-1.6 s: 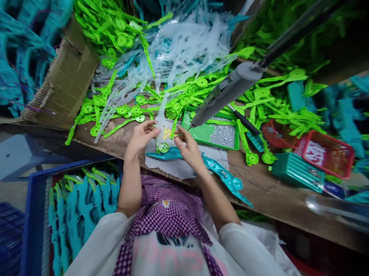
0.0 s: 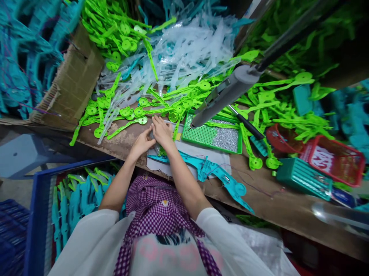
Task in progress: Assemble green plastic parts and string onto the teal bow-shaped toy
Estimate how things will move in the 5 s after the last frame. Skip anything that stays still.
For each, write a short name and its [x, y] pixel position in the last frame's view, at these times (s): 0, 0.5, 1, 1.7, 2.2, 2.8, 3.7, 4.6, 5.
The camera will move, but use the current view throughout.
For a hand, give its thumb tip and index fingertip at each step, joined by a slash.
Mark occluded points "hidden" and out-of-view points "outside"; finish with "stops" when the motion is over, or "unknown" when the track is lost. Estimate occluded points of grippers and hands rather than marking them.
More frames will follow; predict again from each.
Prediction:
green plastic arm with round end: [133, 122] [135, 122] [149, 123] [158, 141] [160, 143] [162, 148] stops
left hand: [156, 141]/[153, 127] [144, 125]/[143, 116] [153, 140]/[150, 140] [155, 126]/[157, 121] [156, 127]/[157, 125] [157, 133]/[159, 129] [160, 136]/[159, 129] stops
right hand: [153, 124]/[152, 118] [153, 130]/[151, 119] [167, 153]/[168, 141] [166, 149]/[167, 146] [168, 150]/[167, 146] [168, 164]/[162, 157] [169, 168]/[163, 161] [209, 95]/[201, 97] [213, 97]/[201, 100]

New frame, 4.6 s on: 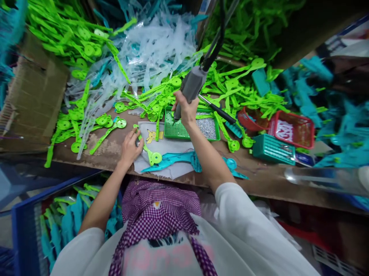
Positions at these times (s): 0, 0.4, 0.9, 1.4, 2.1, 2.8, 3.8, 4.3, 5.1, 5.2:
gray electric screwdriver: [190, 89] [192, 92] [200, 89] [190, 90] [202, 87] [128, 98] [183, 77] [183, 80] [178, 106] [155, 120]
left hand: [142, 139]/[142, 132] [142, 139]/[141, 132] [142, 140]/[141, 132] [142, 139]/[141, 132] [142, 139]/[141, 132] [142, 141]/[141, 133] [142, 139]/[140, 132] [146, 152]/[129, 134] [151, 156]/[136, 138] [151, 156]/[137, 139]
right hand: [176, 92]/[171, 95] [180, 94]/[173, 97] [189, 92]/[179, 92] [180, 94]/[174, 99] [194, 90]/[183, 94] [116, 102]/[120, 107] [175, 78]/[166, 83] [174, 83]/[166, 88] [171, 113]/[159, 112] [146, 133]/[142, 128]

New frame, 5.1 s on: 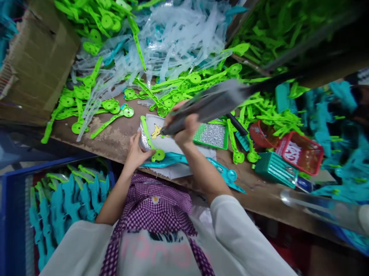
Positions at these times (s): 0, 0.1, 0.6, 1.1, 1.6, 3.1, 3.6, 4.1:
clear plastic limb insert: [144, 139] [144, 138] [144, 141] [144, 140] [144, 137] hidden hidden [141, 129]
green plastic arm with round end: [150, 144] [151, 144] [153, 148] [153, 146] [151, 143] [147, 138] [147, 137] [147, 135]
gray electric screwdriver: [208, 106] [176, 115] [157, 115] [152, 102] [205, 80] [179, 136] [158, 140] [182, 135]
left hand: [154, 151]/[142, 130] [154, 150]/[142, 130] [154, 150]/[145, 132] [154, 151]/[143, 130] [155, 150]/[142, 129] [154, 151]/[151, 136] unknown
right hand: [193, 111]/[177, 107] [159, 128]/[154, 122] [135, 126]/[143, 129] [135, 115]/[139, 119] [193, 88]/[182, 93] [146, 158]/[150, 149] [135, 163]/[142, 154] [158, 145]/[157, 141]

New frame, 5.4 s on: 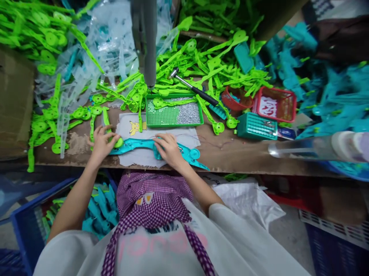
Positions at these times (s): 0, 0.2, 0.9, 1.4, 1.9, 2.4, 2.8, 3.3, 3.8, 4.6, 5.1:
teal bow-shaped toy body: [156, 148] [158, 145] [154, 141] [152, 144] [155, 146] [154, 146] [147, 142] [149, 140] [148, 141] [147, 141] [145, 141]
green plastic arm with round end: [110, 130] [110, 129] [107, 132] [101, 136] stops
thin purple string: [214, 146] [214, 146] [214, 146] [214, 146] [214, 146] [214, 146] [214, 146] [203, 142] [201, 132] [191, 126] hidden
left hand: [118, 134]/[118, 136] [119, 134]/[118, 136] [114, 138]/[113, 141] [109, 142]/[111, 146] [94, 127]/[92, 125] [60, 144]/[49, 140] [133, 143]/[130, 137] [159, 150]/[159, 149] [154, 129]/[155, 130] [144, 135]/[144, 131] [139, 148]/[135, 140]
right hand: [157, 142]/[154, 140] [183, 157]/[185, 147] [180, 150]/[179, 143] [178, 151]/[177, 144] [181, 153]/[180, 146] [179, 152]/[179, 146] [173, 150]/[172, 143] [208, 140]/[208, 138] [245, 141]/[243, 140] [204, 106]/[203, 102] [239, 118]/[235, 117]

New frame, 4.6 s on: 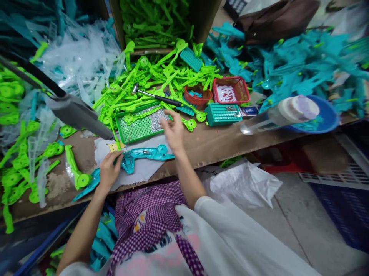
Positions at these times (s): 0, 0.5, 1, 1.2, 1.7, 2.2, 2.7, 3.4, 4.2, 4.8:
green plastic arm with round end: [196, 112] [196, 112] [196, 109] [198, 110] [184, 155] [185, 144] [170, 140] [170, 136] [173, 136] [172, 142]
thin purple string: [144, 141] hidden hidden hidden hidden hidden hidden hidden [169, 137] [181, 140]
left hand: [122, 155]/[122, 151] [120, 169]/[114, 163] [113, 169]/[106, 166] [116, 175]/[111, 173] [129, 162]/[127, 155] [139, 128]/[135, 122] [149, 152]/[148, 147] [152, 157]/[153, 157] [168, 148]/[167, 136] [173, 140]/[171, 142]
right hand: [161, 116]/[163, 111] [203, 114]/[200, 113] [195, 110]/[198, 111] [198, 113]/[204, 115] [184, 158]/[192, 164] [182, 145]/[190, 152] [165, 140]/[173, 148] [151, 142]/[152, 135] [168, 140]/[172, 142] [177, 139]/[176, 139]

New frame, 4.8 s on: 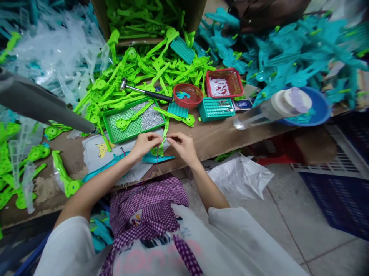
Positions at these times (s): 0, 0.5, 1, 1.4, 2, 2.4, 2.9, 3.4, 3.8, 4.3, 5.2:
thin purple string: [163, 143] [164, 143] [167, 142] [166, 144] [172, 136] [171, 138] [173, 137] [172, 134] stops
left hand: [164, 139]/[162, 141] [164, 140]/[164, 141] [166, 143]/[169, 141] [165, 138]/[163, 140] [170, 138]/[171, 136] [170, 139]/[172, 138] [173, 137]/[174, 137] [168, 134]/[171, 126] [172, 135]/[176, 128] stops
right hand: [167, 138]/[166, 137] [169, 138]/[169, 138] [171, 141]/[171, 139] [168, 142]/[168, 141] [172, 135]/[171, 135] [172, 138]/[172, 137] [175, 136]/[173, 136] [175, 130]/[174, 131] stops

